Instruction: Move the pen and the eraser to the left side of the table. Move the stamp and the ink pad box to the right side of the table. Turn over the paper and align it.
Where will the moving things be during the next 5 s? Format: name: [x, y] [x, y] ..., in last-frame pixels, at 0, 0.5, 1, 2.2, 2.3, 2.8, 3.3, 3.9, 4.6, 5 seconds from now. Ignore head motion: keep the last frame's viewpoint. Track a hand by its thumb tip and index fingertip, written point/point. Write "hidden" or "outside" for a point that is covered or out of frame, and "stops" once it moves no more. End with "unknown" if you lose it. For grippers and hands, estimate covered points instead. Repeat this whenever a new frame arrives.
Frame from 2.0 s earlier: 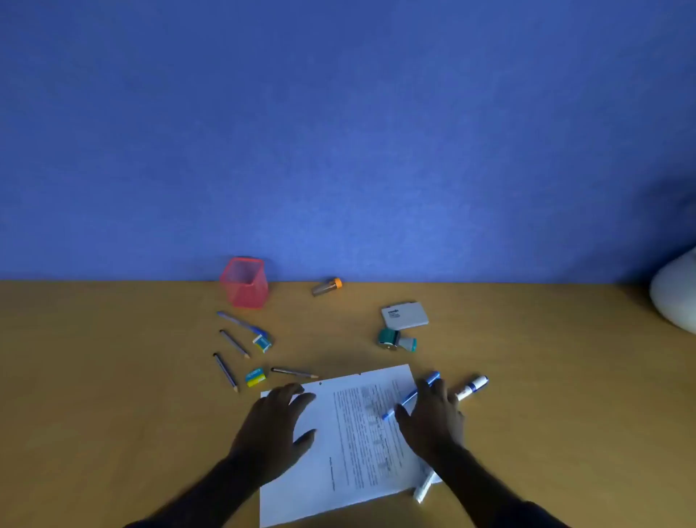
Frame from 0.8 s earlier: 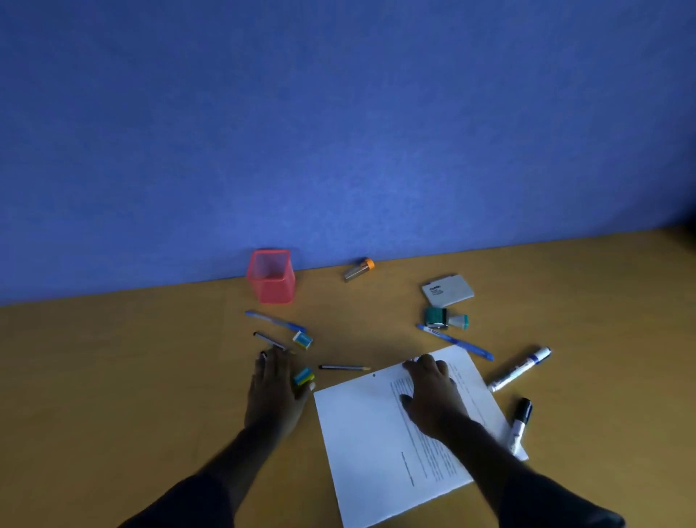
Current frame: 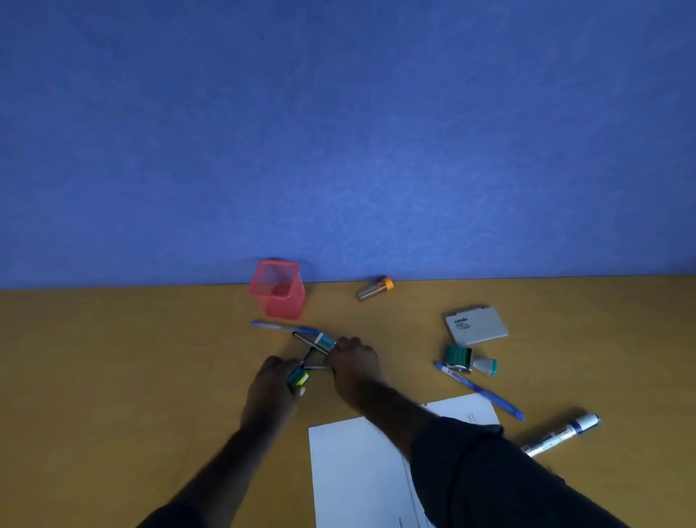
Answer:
printed paper sheet: [397, 479] [397, 479] [397, 479] [397, 479] [397, 479] [397, 479] [394, 492] [391, 482] [401, 474] [431, 413]
solid blue pen: [481, 392] [481, 392] [463, 357] [498, 335] stops
blue and yellow eraser: [325, 343] [333, 325] stops
blue and yellow eraser: [298, 378] [294, 350] stops
short dark pencil: [303, 359] [287, 341] stops
short dark pencil: [321, 368] [333, 344] stops
white marker with blue cap: [560, 435] [560, 435] [560, 435] [560, 435] [570, 438] [538, 386] [406, 326] [386, 321] stops
white marker with black cap: outside outside outside outside [564, 509] [512, 402] [383, 345] [375, 349] stops
green and grey stamp: [471, 360] [471, 360] [464, 342] [491, 315] stops
grey ink pad box: [476, 326] [476, 326] [478, 317] [499, 296] stops
left hand: [300, 392]/[300, 362] [350, 398]/[347, 369] [390, 443]/[377, 397] [395, 477]/[374, 420] [394, 478]/[373, 421] [392, 491]/[372, 430] [368, 519]/[376, 434] [396, 496]/[372, 421] [382, 414]/[373, 410] [366, 404]/[370, 407]
right hand: [341, 362]/[331, 357] [391, 348]/[387, 333] [468, 358]/[461, 334] [534, 522]/[520, 499] [550, 506]/[533, 472] [506, 401]/[496, 377] [392, 339]/[375, 324] [422, 374]/[428, 338] [453, 439]/[491, 397] [482, 433]/[487, 410]

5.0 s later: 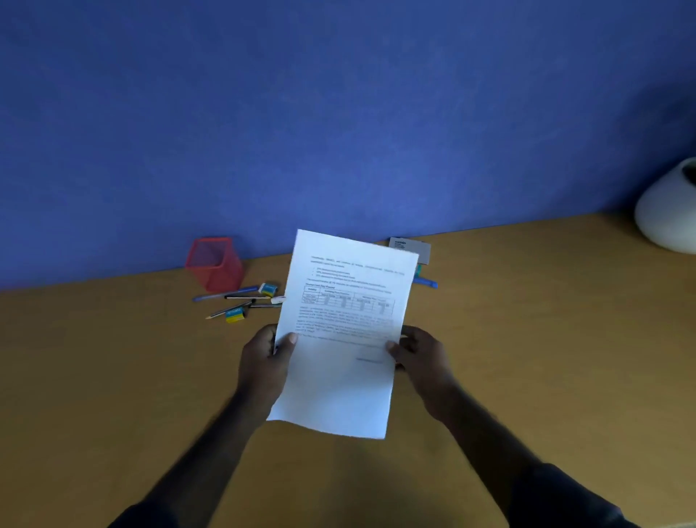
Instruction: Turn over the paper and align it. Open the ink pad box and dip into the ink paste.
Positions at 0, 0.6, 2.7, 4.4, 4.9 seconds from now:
printed paper sheet: [345, 332] [363, 385] stops
solid blue pen: [422, 281] [422, 281] [378, 285] stops
left hand: [292, 334]/[296, 336] [315, 392]/[309, 382] [293, 350]/[285, 327] unknown
right hand: [389, 344]/[393, 329] [412, 379]/[410, 369] [398, 287]/[394, 279] [419, 256]/[408, 236] [415, 255]/[406, 243]

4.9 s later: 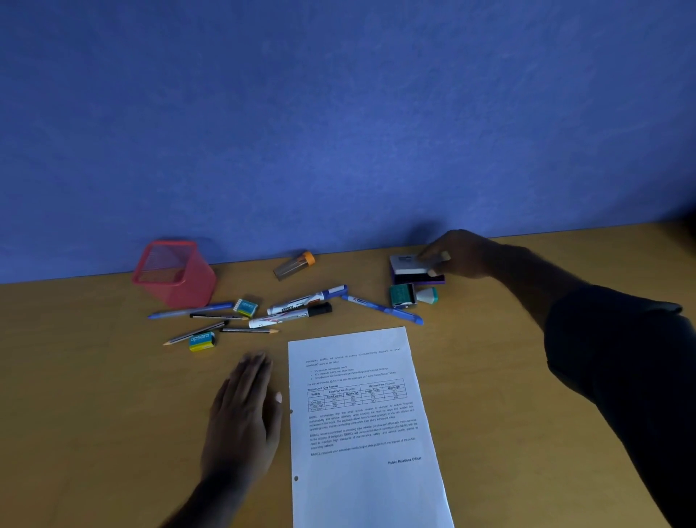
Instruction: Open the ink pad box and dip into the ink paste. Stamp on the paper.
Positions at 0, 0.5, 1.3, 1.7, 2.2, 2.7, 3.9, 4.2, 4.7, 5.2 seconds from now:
green and grey stamp: [413, 295] [413, 295] [417, 303] [421, 265] [412, 264] [418, 265] [395, 463] [396, 458] [427, 457] [460, 355]
right hand: [433, 271]/[421, 254] [440, 240]/[439, 220] [428, 308]/[423, 288] [427, 250]/[432, 250] [416, 253]/[423, 246] [424, 251]/[431, 253] [397, 453]/[406, 462] [399, 450]/[407, 460] [426, 441]/[430, 445] [456, 366]/[470, 366]

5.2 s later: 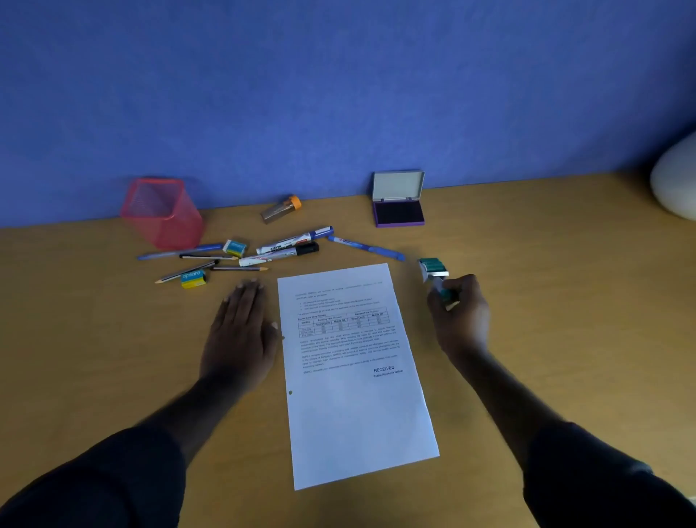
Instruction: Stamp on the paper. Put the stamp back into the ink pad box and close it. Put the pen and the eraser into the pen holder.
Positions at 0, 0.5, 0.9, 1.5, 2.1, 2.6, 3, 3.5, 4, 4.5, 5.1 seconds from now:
green and grey stamp: [437, 279] [415, 241] [414, 248] [414, 248] [414, 248] [414, 248] [414, 248] [414, 242] [418, 202] stops
right hand: [434, 290]/[446, 290] [412, 251]/[424, 253] [401, 208]/[424, 203] [371, 183]/[420, 165] [385, 194]/[434, 194] [383, 211]/[430, 191] [393, 197]/[434, 194] [416, 251]/[423, 259] [419, 213]/[425, 220] [413, 222]/[426, 219] [384, 287]/[392, 271]

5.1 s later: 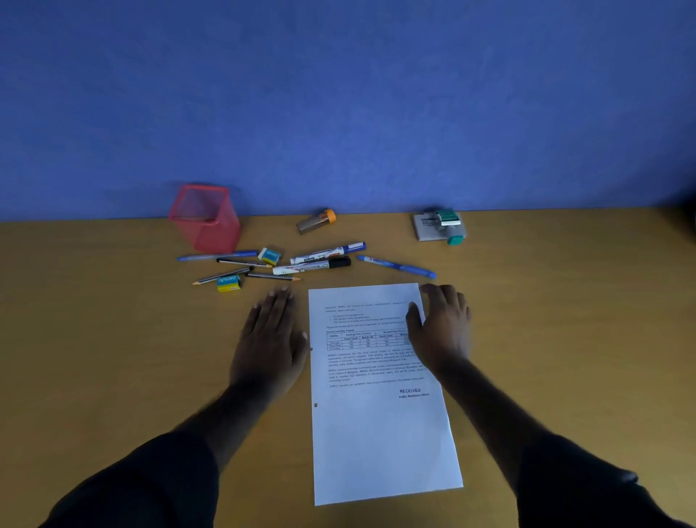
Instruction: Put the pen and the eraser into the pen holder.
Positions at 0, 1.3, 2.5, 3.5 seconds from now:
translucent pen with blue cap: [217, 256] [217, 256] [228, 282] [235, 288]
short dark pencil: [244, 262] [244, 262] [246, 277] [257, 281]
white marker with blue cap: [327, 254] [316, 256] [206, 181] [205, 192]
white marker with black cap: [312, 266] [305, 266] [210, 192] [198, 210]
left hand: [299, 333]/[289, 296] [228, 312]/[233, 287] [204, 293]/[213, 280] [220, 294]/[221, 292]
right hand: [414, 308]/[423, 292] [314, 270]/[299, 249] [225, 176]/[225, 179] [262, 189]/[255, 176]

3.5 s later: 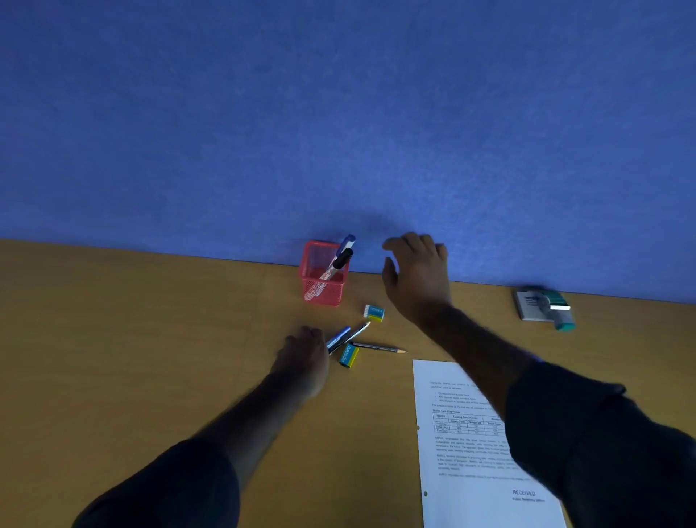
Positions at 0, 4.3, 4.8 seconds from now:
translucent pen with blue cap: [329, 342] [310, 272] [308, 278]
short dark pencil: [378, 347] [320, 264] hidden
left hand: [318, 348]/[315, 343] [306, 259]/[306, 254] [321, 296]/[308, 296]
right hand: [393, 263]/[386, 248] [339, 262]/[330, 259] [435, 294]/[420, 285]

